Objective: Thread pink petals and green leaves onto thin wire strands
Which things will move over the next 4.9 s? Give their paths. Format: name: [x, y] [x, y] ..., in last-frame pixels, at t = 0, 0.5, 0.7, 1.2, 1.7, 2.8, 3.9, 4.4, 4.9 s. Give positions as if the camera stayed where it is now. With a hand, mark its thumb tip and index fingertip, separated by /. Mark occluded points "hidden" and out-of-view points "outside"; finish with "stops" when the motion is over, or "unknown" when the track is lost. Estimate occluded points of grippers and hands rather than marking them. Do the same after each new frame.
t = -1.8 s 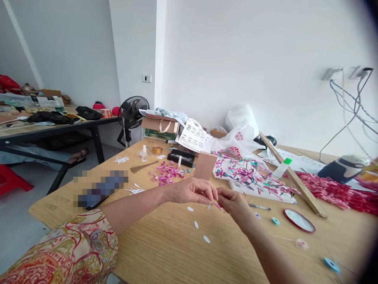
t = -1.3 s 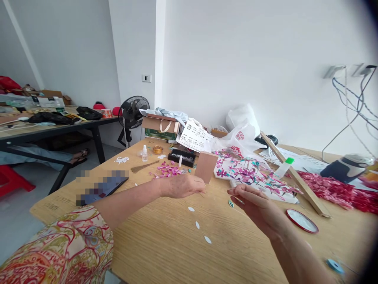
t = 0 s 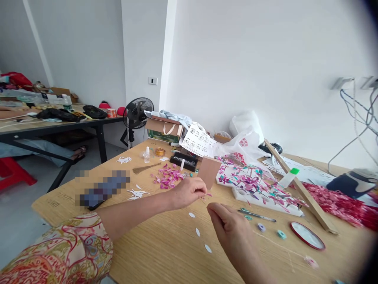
pink and white petal on thin wire: [207, 195] [215, 194] [214, 201] [214, 198] [218, 205] [217, 199] [212, 195] stops
left hand: [208, 195]/[207, 199] [214, 194]/[213, 196] [214, 200]/[214, 205] [214, 199]/[212, 201] [218, 205]/[214, 205] [216, 200]/[214, 202] [215, 194]/[211, 196] stops
right hand: [212, 209]/[208, 218] [214, 203]/[214, 212] [219, 209]/[216, 216] [214, 213]/[211, 222] [216, 209]/[214, 216] [218, 216]/[219, 227] [215, 198]/[216, 206] [215, 202]/[217, 210] [216, 212]/[217, 213]

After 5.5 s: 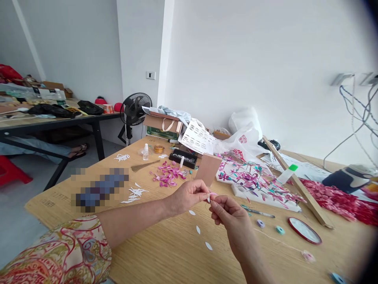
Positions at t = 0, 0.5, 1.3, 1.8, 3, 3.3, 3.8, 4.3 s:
left hand: [215, 195]/[210, 198] [215, 198]/[210, 202] [216, 202]/[211, 201] [215, 201]/[212, 202] [215, 203]/[211, 202] [214, 203]/[212, 202] [213, 203]/[212, 204] [208, 200]/[210, 206]

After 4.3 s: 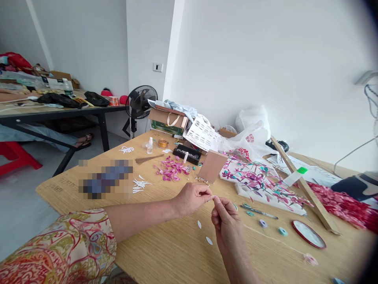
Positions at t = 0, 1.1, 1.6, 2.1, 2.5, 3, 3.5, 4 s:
pink and white petal on thin wire: [213, 197] [215, 193] [222, 203] [227, 218] [220, 199] [222, 200] [228, 214] [228, 217]
left hand: [212, 197]/[213, 202] [214, 193]/[214, 198] [222, 201]/[221, 206] [227, 218]/[227, 222] [217, 198]/[218, 204] [221, 200]/[221, 204] [227, 214]/[227, 218] [225, 216]/[227, 222]
right hand: [215, 197]/[214, 202] [210, 209]/[207, 216] [221, 201]/[219, 209] [236, 197]/[234, 203] [222, 221]/[216, 227] [219, 213]/[216, 221] [231, 200]/[229, 208] [238, 213]/[231, 217]

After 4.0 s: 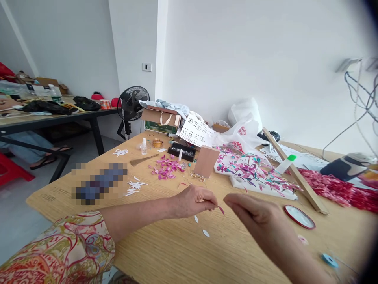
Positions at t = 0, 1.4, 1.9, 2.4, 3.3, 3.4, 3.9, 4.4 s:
pink and white petal on thin wire: [220, 208] [211, 192] [205, 179] [186, 161] [202, 181] [202, 181] [198, 178] [204, 186]
left hand: [218, 207]/[219, 213] [212, 191]/[207, 194] [208, 176]/[205, 179] [186, 160]/[185, 162] [203, 179]/[201, 184] [202, 179]/[201, 183] [199, 177]/[199, 181] [202, 187]/[204, 191]
right hand: [228, 203]/[223, 207] [259, 208]/[257, 210] [268, 247]/[267, 251] [311, 245]/[306, 243] [205, 210]/[204, 193] [202, 199]/[204, 185] [217, 188]/[217, 184] [222, 184]/[220, 184]

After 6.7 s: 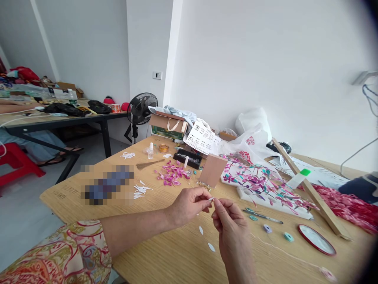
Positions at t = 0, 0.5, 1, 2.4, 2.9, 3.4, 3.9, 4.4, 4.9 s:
pink and white petal on thin wire: [211, 200] [211, 201] [211, 203] [211, 202] [212, 203] [213, 203] [212, 197] [215, 198] [219, 212]
left hand: [216, 203]/[214, 204] [211, 194]/[213, 202] [210, 200]/[213, 204] [215, 201]/[212, 205] [216, 202]/[212, 202] [218, 202]/[215, 203] [211, 197]/[212, 199] [211, 196]/[215, 200] [216, 209]/[217, 216]
right hand: [215, 199]/[215, 204] [215, 200]/[215, 205] [215, 202]/[215, 207] [214, 202]/[215, 208] [215, 202]/[215, 208] [216, 201]/[215, 207] [209, 202]/[209, 210] [207, 206]/[203, 211] [222, 211]/[220, 219]

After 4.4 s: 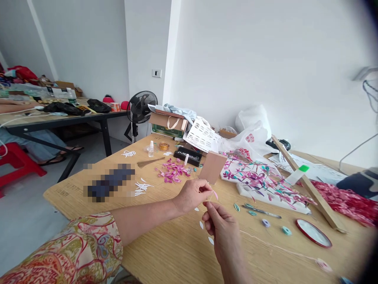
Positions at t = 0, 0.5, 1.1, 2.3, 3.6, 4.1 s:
pink and white petal on thin wire: [214, 194] [218, 207] [220, 196] [226, 213] [223, 210] [220, 195]
left hand: [211, 192]/[214, 196] [215, 204]/[217, 211] [216, 192]/[220, 198] [222, 209]/[224, 213] [221, 208]/[224, 213] [214, 192]/[218, 198]
right hand: [207, 202]/[203, 206] [221, 206]/[220, 214] [208, 210]/[204, 219] [230, 192]/[227, 199] [238, 200]/[234, 206] [209, 219]/[206, 231]

